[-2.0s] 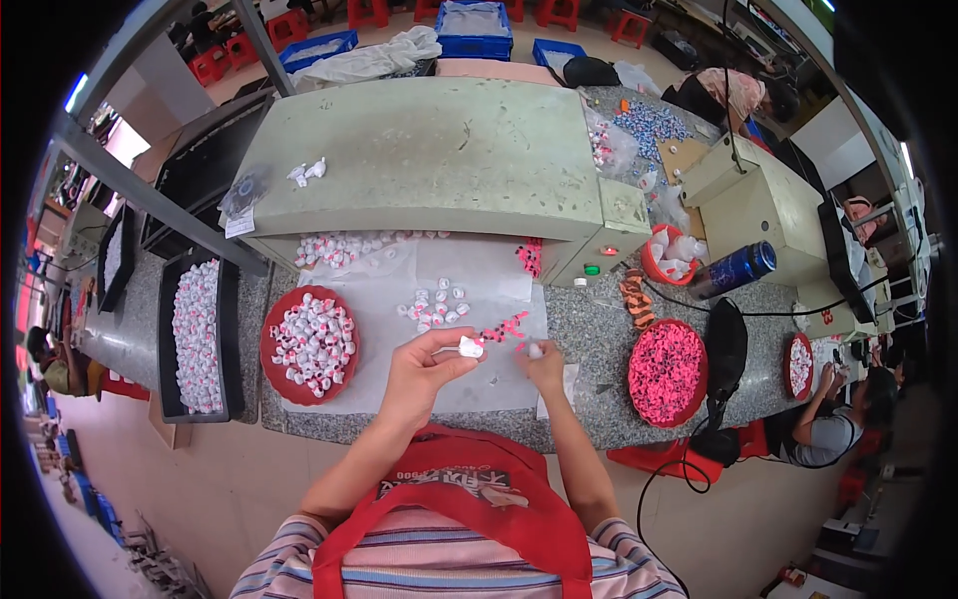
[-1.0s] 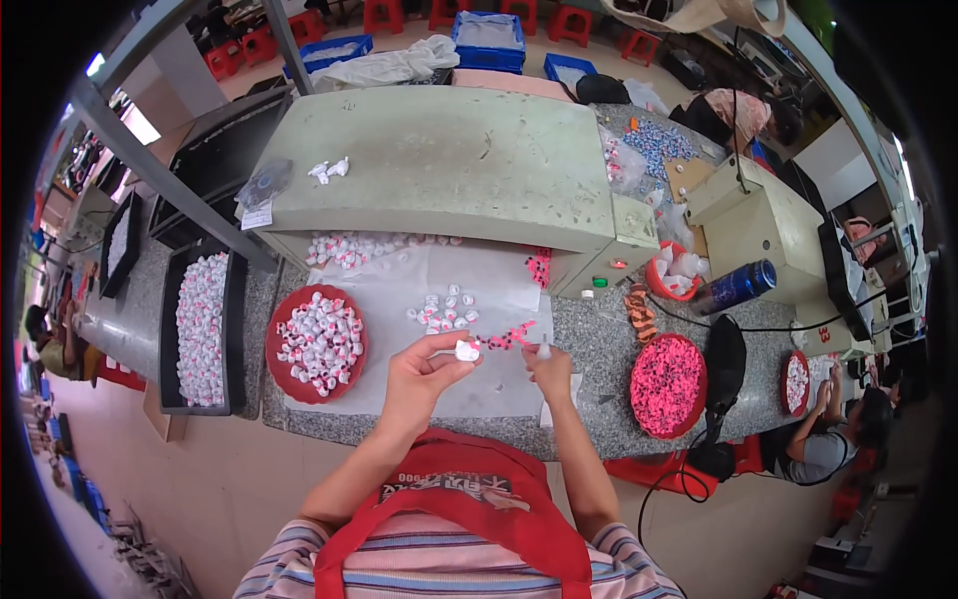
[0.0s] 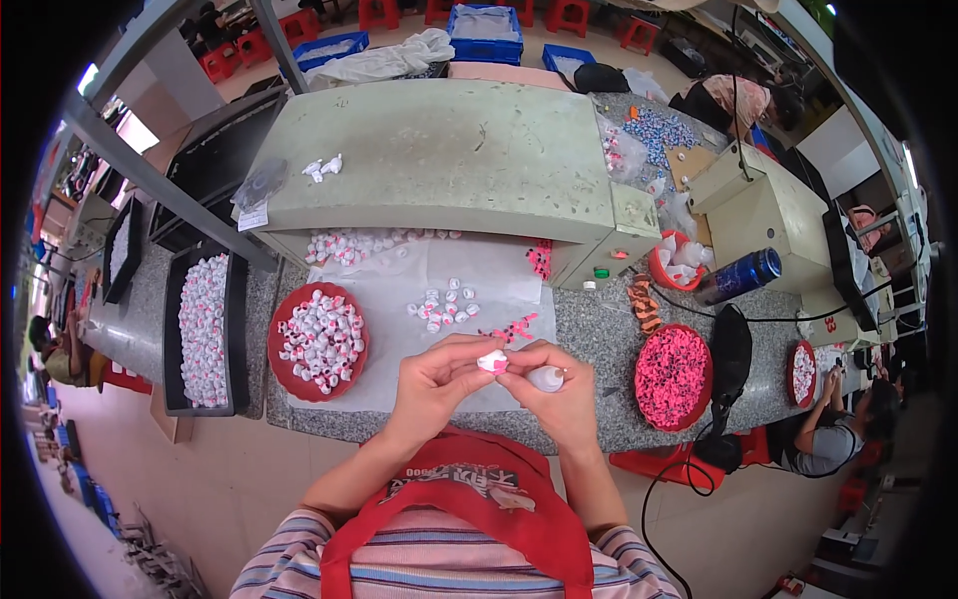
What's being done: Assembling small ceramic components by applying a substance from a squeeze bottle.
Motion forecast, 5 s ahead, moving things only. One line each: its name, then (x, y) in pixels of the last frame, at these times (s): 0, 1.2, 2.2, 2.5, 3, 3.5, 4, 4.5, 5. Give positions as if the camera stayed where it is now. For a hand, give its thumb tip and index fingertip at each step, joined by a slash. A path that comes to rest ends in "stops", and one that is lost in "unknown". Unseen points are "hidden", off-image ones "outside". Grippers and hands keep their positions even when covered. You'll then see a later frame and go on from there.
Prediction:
white squeeze glue bottle: (545, 379) (539, 399) (620, 327) (617, 307) (567, 358) (523, 397) (512, 381) (468, 362) (497, 373)
small white ceramic figure: (491, 361) (486, 361) (468, 354) (459, 349) (461, 356) (470, 385) (465, 379) (416, 358) hidden
metal tweezers: hidden hidden (616, 310) (593, 328) (548, 361) hidden hidden hidden hidden
tiny pink component: (500, 365) (493, 366) (475, 356) (469, 357) (460, 357) hidden hidden hidden hidden
left hand: (488, 375)/(494, 343) (482, 377)/(486, 345) (462, 358)/(472, 340) (451, 346)/(462, 335) (447, 353)/(459, 339) (464, 392)/(460, 366) (455, 392)/(455, 371) (410, 365)/(410, 352) (411, 317)/(414, 303)
right hand: (504, 377)/(509, 357) (503, 376)/(519, 371) (610, 325)/(617, 322) (615, 317)/(618, 305) (563, 367)/(567, 353) (473, 400)/(477, 376) (473, 386)/(477, 368) (437, 366)/(442, 358) (473, 378)/(484, 357)

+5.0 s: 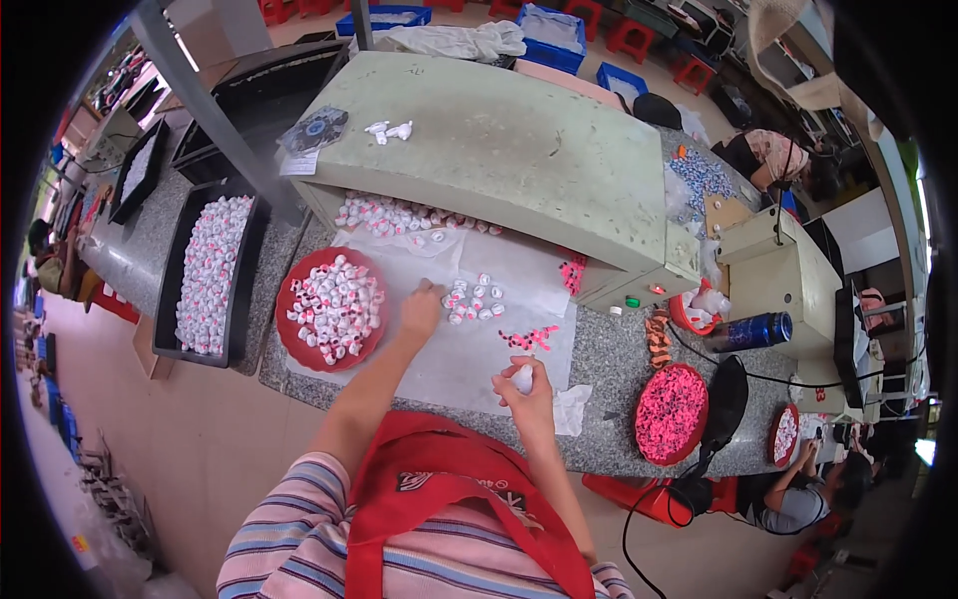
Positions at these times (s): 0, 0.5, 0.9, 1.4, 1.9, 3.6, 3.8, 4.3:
white squeeze glue bottle: (522, 379) (583, 372) (621, 425) (614, 429) (575, 461) (575, 463) (583, 461) (589, 464)
small white ceramic figure: hidden (502, 318) (518, 331) (505, 335) (518, 360) (517, 363) stops
left hand: (437, 303)/(443, 290) (483, 318)/(500, 300) (503, 328)/(520, 301) (513, 353)/(515, 307) (508, 375)/(515, 334) (506, 373)/(515, 347) (507, 373)/(512, 344) (508, 386)/(511, 346)
right hand: (498, 379)/(512, 361) (577, 372)/(584, 352) (616, 427)/(633, 393) (613, 432)/(629, 397) (550, 447)/(585, 432) (556, 455)/(572, 437) (565, 444)/(589, 431) (568, 447)/(592, 434)

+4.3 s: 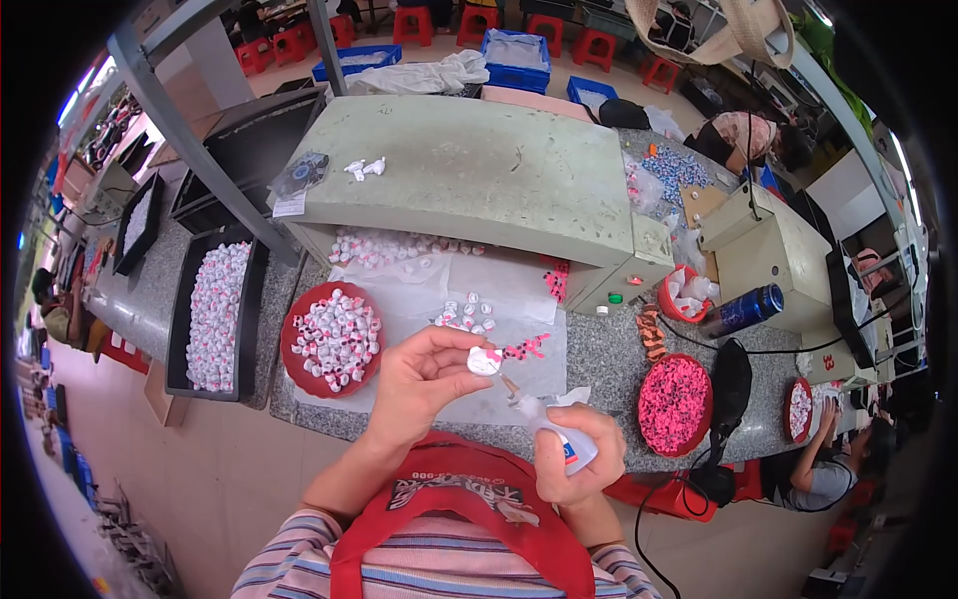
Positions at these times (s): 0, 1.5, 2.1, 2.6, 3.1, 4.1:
white squeeze glue bottle: (563, 439) (571, 352) (564, 351) (554, 389) (549, 403) (506, 382)
small white ceramic figure: (484, 361) (467, 353) (475, 358) (498, 365) (498, 377) (472, 359)
left hand: (481, 378)/(479, 341) (468, 375)/(468, 334) (475, 377)/(473, 337) (489, 384)/(497, 352) (493, 387)/(501, 363) (456, 355)/(469, 345)
right hand: (541, 426)/(559, 408) (570, 356)/(569, 346) (540, 347)/(544, 345) (511, 384)/(520, 377) (509, 392)/(515, 370) (476, 378)/(480, 356)

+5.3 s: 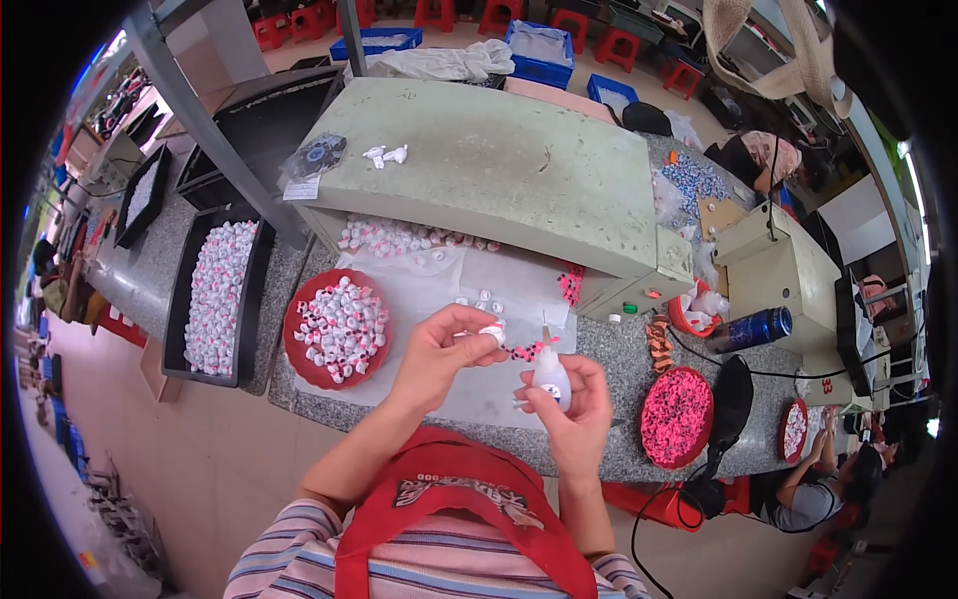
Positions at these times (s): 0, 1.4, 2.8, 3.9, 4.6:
white squeeze glue bottle: (551, 380) (563, 451) (574, 448) (544, 362) (584, 369)
small white ceramic figure: (491, 335) (508, 365) (509, 364) (483, 361) (491, 360)
left hand: (490, 340)/(494, 316) (510, 380)/(509, 350) (507, 383)/(509, 344) (481, 375)/(484, 339) (490, 378)/(489, 342)
right hand: (532, 391)/(556, 353) (541, 438)/(565, 421) (553, 437)/(571, 420) (531, 363)/(539, 357) (547, 356)/(551, 347)

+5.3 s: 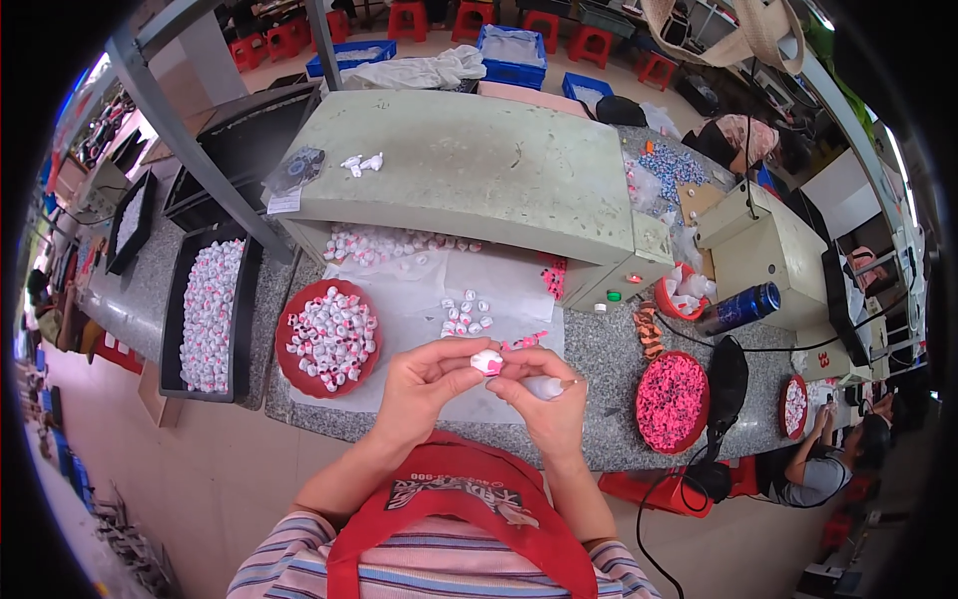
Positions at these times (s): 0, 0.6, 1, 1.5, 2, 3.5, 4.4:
white squeeze glue bottle: (545, 386) (530, 357) (540, 372) (519, 366) (504, 366) (562, 422) (558, 426)
small white ceramic figure: (486, 362) (482, 340) (496, 355) (475, 360) hidden hidden hidden
tiny pink component: (494, 367) (488, 343) hidden hidden hidden hidden hidden
left hand: (476, 375)/(485, 343) (478, 350)/(482, 329) (483, 369)/(486, 338) (463, 367)/(466, 352) (393, 309)/(388, 295) (489, 366)/(491, 329) (480, 370)/(486, 331)
right hand: (491, 382)/(502, 361) (489, 355)/(496, 342) (496, 372)/(507, 347) (474, 372)/(483, 354) (477, 370)/(489, 353) (545, 416)/(558, 395) (539, 418)/(552, 398)

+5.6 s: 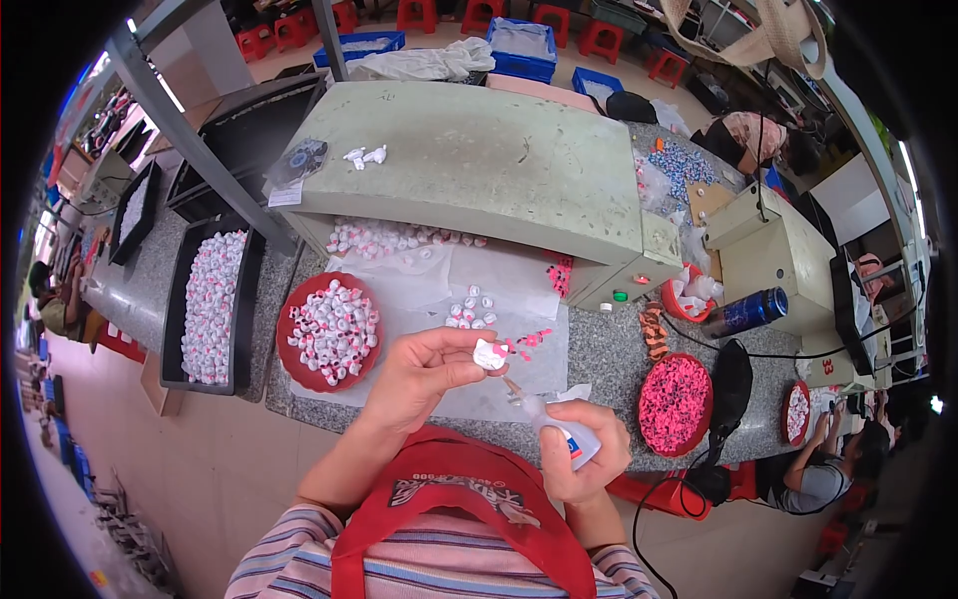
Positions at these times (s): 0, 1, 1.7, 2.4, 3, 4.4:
white squeeze glue bottle: (566, 434) (560, 355) (567, 367) (550, 401) (555, 396) (515, 366)
small white ceramic figure: (489, 355) (486, 349) (477, 352) (493, 373) (496, 380) hidden
tiny pink component: hidden hidden (530, 354) (500, 376) (502, 383) hidden
left hand: (480, 369)/(489, 337) (476, 363)/(480, 333) (473, 370)/(474, 339) (486, 387)/(495, 358) (489, 387)/(497, 367) (377, 322)/(375, 308)
right hand: (543, 427)/(556, 407) (542, 357)/(545, 352) (538, 357)/(536, 354) (509, 386)/(523, 379) (506, 389)/(522, 379) (491, 366)/(500, 351)

